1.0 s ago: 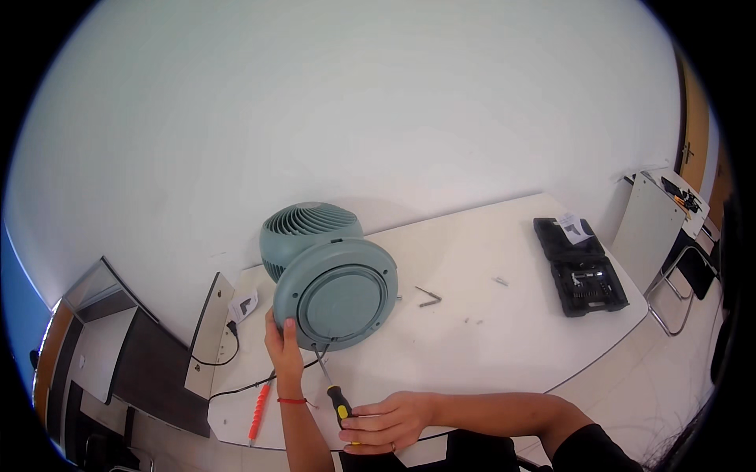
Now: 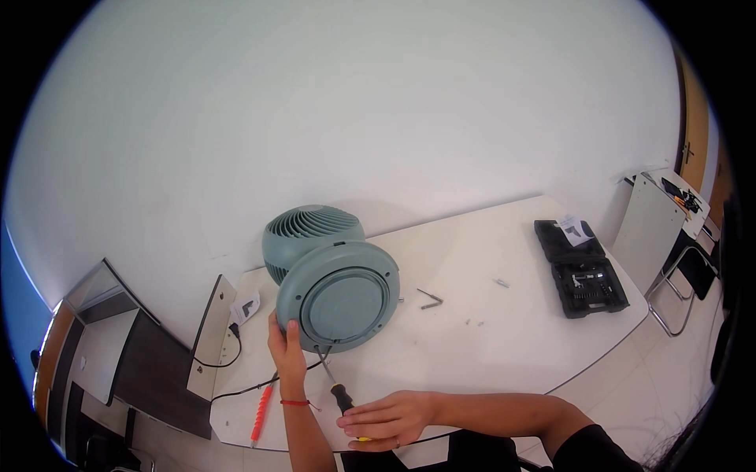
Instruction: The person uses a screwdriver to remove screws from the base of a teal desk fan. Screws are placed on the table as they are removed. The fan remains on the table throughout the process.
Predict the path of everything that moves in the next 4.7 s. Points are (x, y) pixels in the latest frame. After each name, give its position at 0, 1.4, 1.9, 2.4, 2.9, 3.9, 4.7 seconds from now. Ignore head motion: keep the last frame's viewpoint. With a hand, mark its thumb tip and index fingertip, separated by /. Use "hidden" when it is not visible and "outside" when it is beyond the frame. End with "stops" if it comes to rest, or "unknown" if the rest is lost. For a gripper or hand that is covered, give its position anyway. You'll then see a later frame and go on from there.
left hand: (291, 320)/(286, 305) (291, 320)/(286, 305) (324, 373)/(331, 387) (332, 388)/(339, 391) (328, 398)/(335, 403) (322, 402)/(334, 401) (324, 404)/(338, 405)

